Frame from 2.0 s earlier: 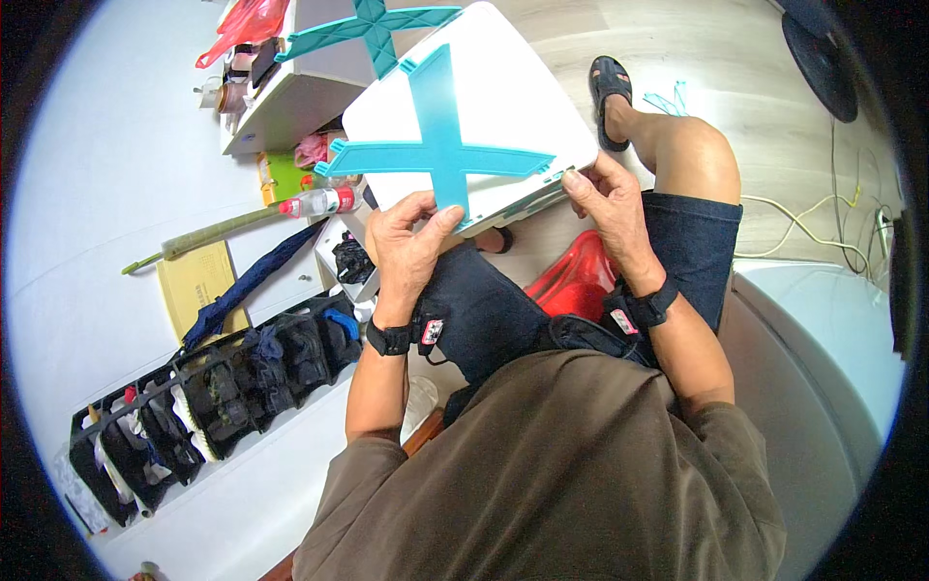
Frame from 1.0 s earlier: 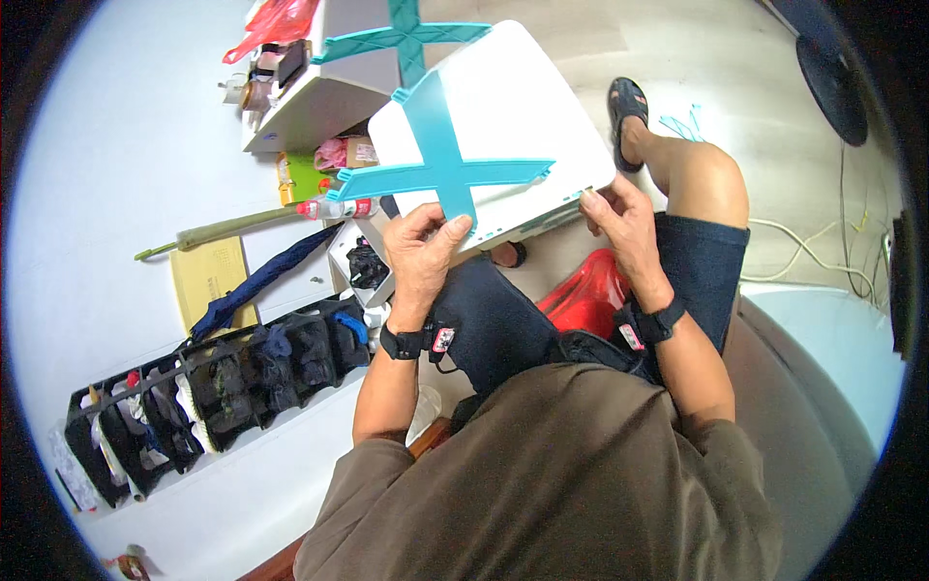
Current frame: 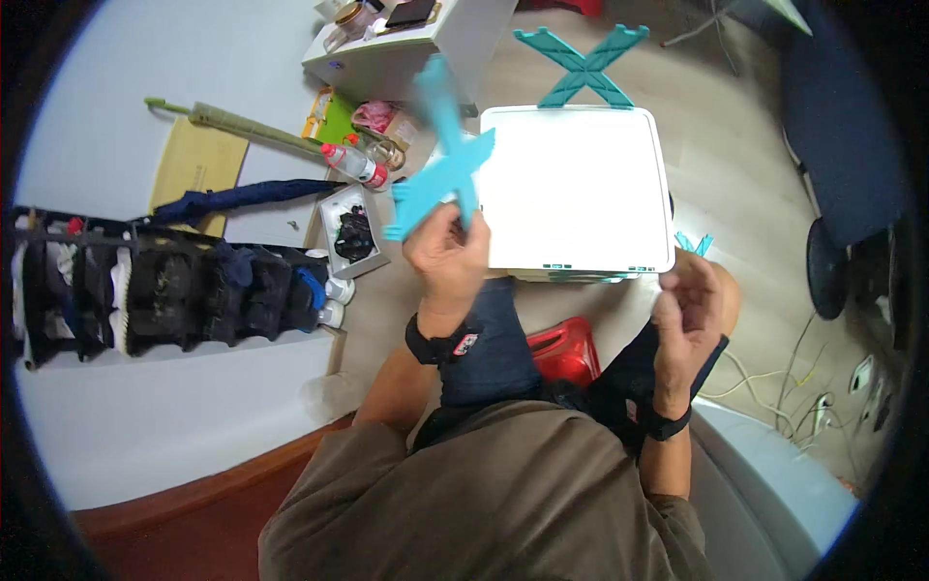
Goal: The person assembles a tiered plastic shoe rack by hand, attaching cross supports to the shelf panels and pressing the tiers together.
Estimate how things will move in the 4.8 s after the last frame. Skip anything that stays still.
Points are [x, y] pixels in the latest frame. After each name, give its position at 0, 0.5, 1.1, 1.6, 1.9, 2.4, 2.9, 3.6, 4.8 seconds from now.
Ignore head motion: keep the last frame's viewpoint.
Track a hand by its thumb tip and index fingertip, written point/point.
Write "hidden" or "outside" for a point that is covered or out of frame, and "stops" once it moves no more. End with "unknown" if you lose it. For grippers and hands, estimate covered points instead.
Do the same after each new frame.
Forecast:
teal X-shaped cross support: [454, 166] [564, 132] [500, 107] [538, 117] [548, 118] [557, 126] [547, 133] [558, 127] [554, 134]
left hand: [477, 207]/[468, 213] [539, 241]/[522, 208] [492, 186]/[481, 175] [460, 167]/[465, 165] [494, 180]/[506, 172] [497, 177]/[512, 165] [493, 179]/[514, 170] [508, 176]/[522, 172] [513, 178]/[521, 170]
right hand: [663, 287]/[689, 250] [548, 151]/[551, 121] [477, 169]/[487, 74] [513, 131]/[519, 114] [521, 135]/[531, 115] [527, 141]/[539, 116] [518, 144]/[530, 116] [529, 139]/[541, 112] [528, 148]/[533, 119]

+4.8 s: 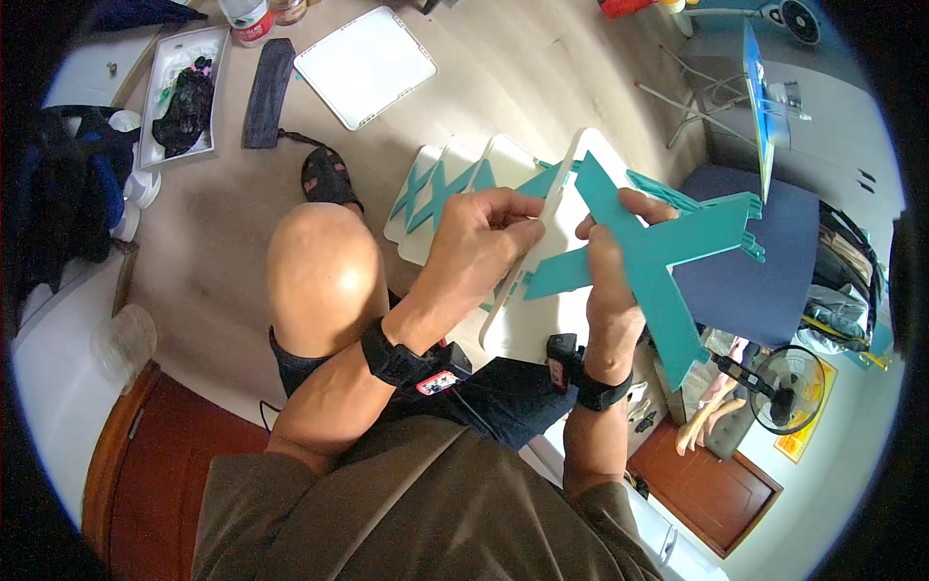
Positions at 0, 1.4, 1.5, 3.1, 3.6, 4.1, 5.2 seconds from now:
teal X-shaped cross support: [643, 251] [645, 261] [645, 261] [644, 249] [640, 242] [632, 253] [627, 275]
left hand: [541, 224]/[545, 211] [540, 232]/[546, 214] [539, 231]/[545, 213] [525, 288]/[525, 246] [542, 166]/[536, 146] [570, 175]/[573, 164] [561, 176]/[569, 174]
right hand: [597, 223]/[620, 192] [605, 233]/[629, 201] [602, 233]/[627, 201] [607, 220]/[623, 189] [602, 214]/[623, 187] [599, 218]/[617, 196] [587, 239]/[613, 222]

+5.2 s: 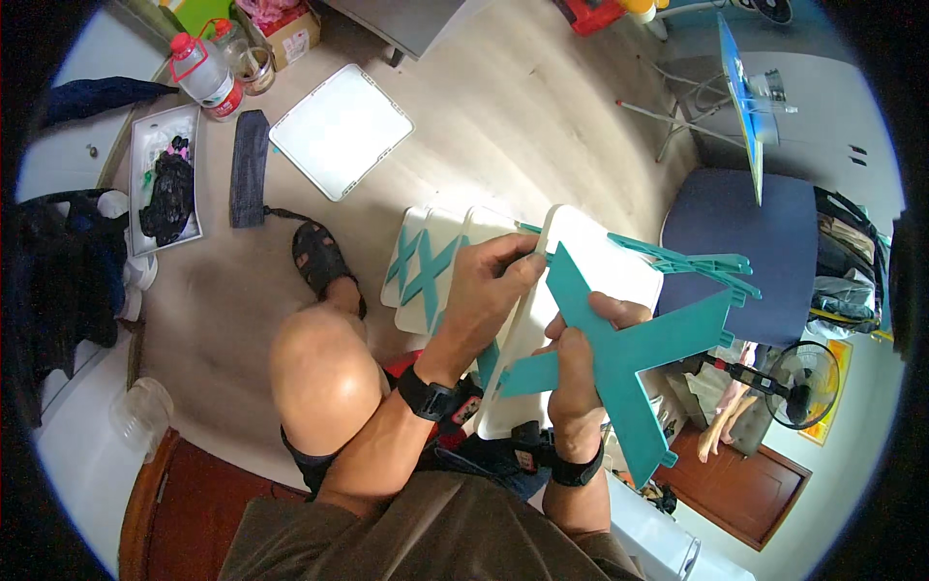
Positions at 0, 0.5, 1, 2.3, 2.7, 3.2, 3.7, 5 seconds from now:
teal X-shaped cross support: [611, 353] [612, 354] [613, 358] [607, 468] [591, 469] [589, 467] [596, 463] [554, 485]
left hand: [539, 257]/[549, 246] [537, 262]/[550, 255] [535, 260]/[545, 254] [538, 471]/[582, 446] [528, 475]/[564, 460] [520, 471]/[562, 454] [525, 480]/[572, 476] [613, 470]/[636, 406]
right hand: [569, 321]/[595, 300] [571, 327]/[594, 300] [575, 336]/[599, 306] [598, 485]/[585, 441] [586, 489]/[571, 455] [583, 493]/[565, 447] [621, 477]/[561, 454] [559, 496]/[565, 481]

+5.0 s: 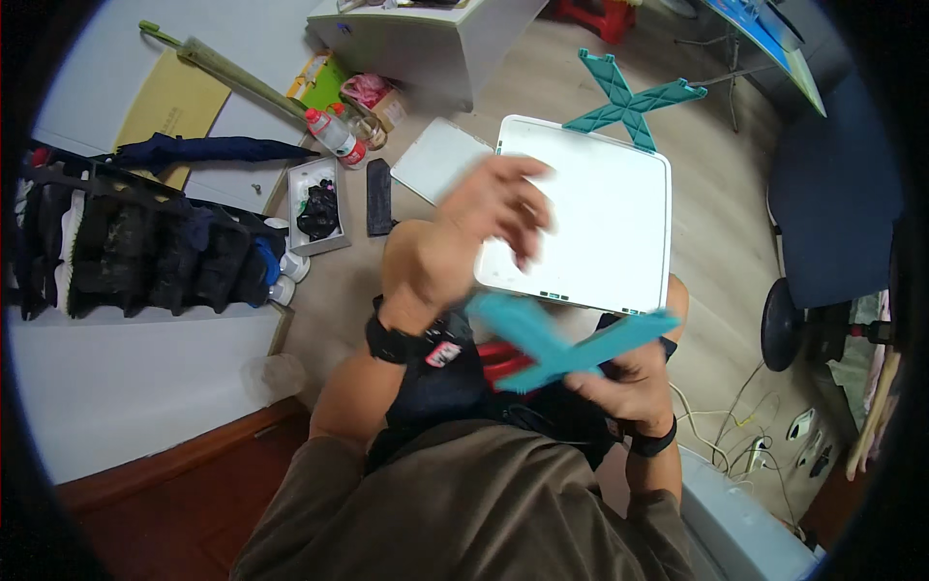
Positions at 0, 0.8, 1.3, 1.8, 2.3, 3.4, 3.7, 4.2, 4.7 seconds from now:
teal X-shaped cross support: [563, 356] [560, 190] [533, 172] [518, 169] [501, 165] [502, 164] [501, 161] [503, 165] [508, 164]
white and teal tiered shoe rack: [581, 215] [575, 209] [573, 201] [570, 200] [570, 200] [576, 202] [580, 202] stops
left hand: [496, 203]/[537, 174] [496, 196]/[512, 183] [502, 195]/[521, 186] [503, 195]/[523, 184] [502, 201]/[523, 184] [515, 197]/[526, 184] stops
right hand: [573, 377]/[579, 355] [586, 216]/[600, 185] [559, 188]/[587, 165] [545, 187]/[570, 166] [532, 180]/[552, 160] [538, 180]/[555, 158] [535, 179]/[552, 158] [536, 181]/[541, 163] [528, 180]/[542, 164]

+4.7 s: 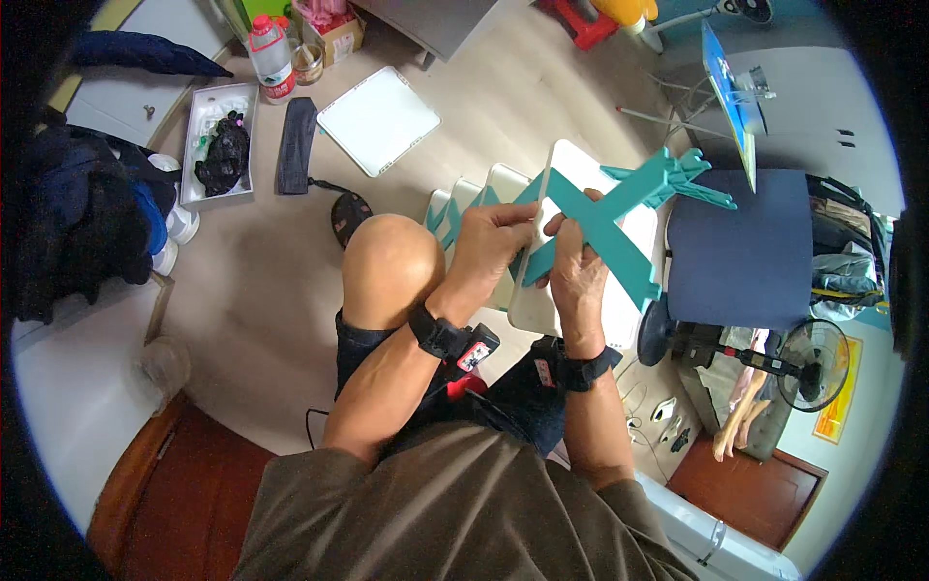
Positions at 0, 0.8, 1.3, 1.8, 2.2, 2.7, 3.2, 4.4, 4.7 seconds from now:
teal X-shaped cross support: hidden hidden [552, 295] [544, 297] [526, 314] [573, 328] [652, 367] [657, 418] [647, 336]
white and teal tiered shoe rack: [586, 244] [548, 230] [518, 226] [483, 248] [501, 242] [518, 229] [582, 242] stops
left hand: [536, 227]/[540, 210] [475, 199]/[480, 179] [447, 271]/[459, 237] [444, 282]/[398, 205] [458, 287]/[420, 218] [444, 299]/[426, 264] [565, 395]/[580, 357] [587, 402]/[600, 393] [537, 347]/[536, 333]
right hand: [568, 216]/[573, 197] [642, 359]/[650, 340] [528, 337]/[536, 330] [522, 309]/[550, 305] [508, 314]/[525, 322] [564, 320]/[554, 322] [645, 360]/[650, 343] [624, 419]/[624, 404] [625, 340]/[628, 319]

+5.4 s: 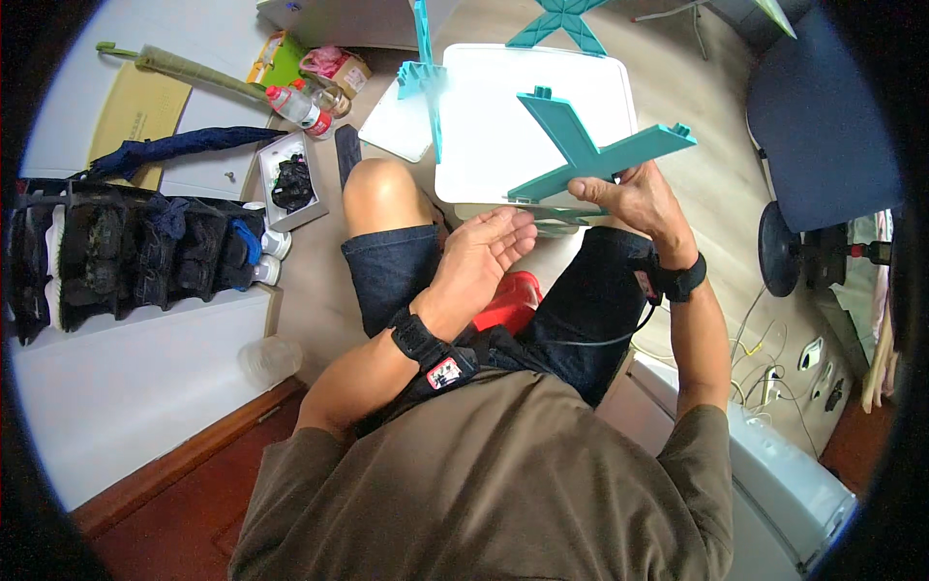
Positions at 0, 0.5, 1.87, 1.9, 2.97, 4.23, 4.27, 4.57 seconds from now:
teal X-shaped cross support: [589, 166] [576, 155] [581, 153] [582, 153] [575, 157] [563, 158] stops
left hand: [503, 210]/[514, 209] [496, 205]/[507, 206] [491, 199]/[502, 205] [491, 199]/[502, 205] [495, 200]/[499, 180] [487, 199]/[491, 194] stops
right hand: [568, 180]/[572, 146] [558, 175]/[555, 131] [562, 174]/[561, 131] [563, 173]/[562, 130] [557, 186]/[555, 135] [556, 179]/[549, 151] [554, 180]/[547, 152] [554, 182]/[543, 157]

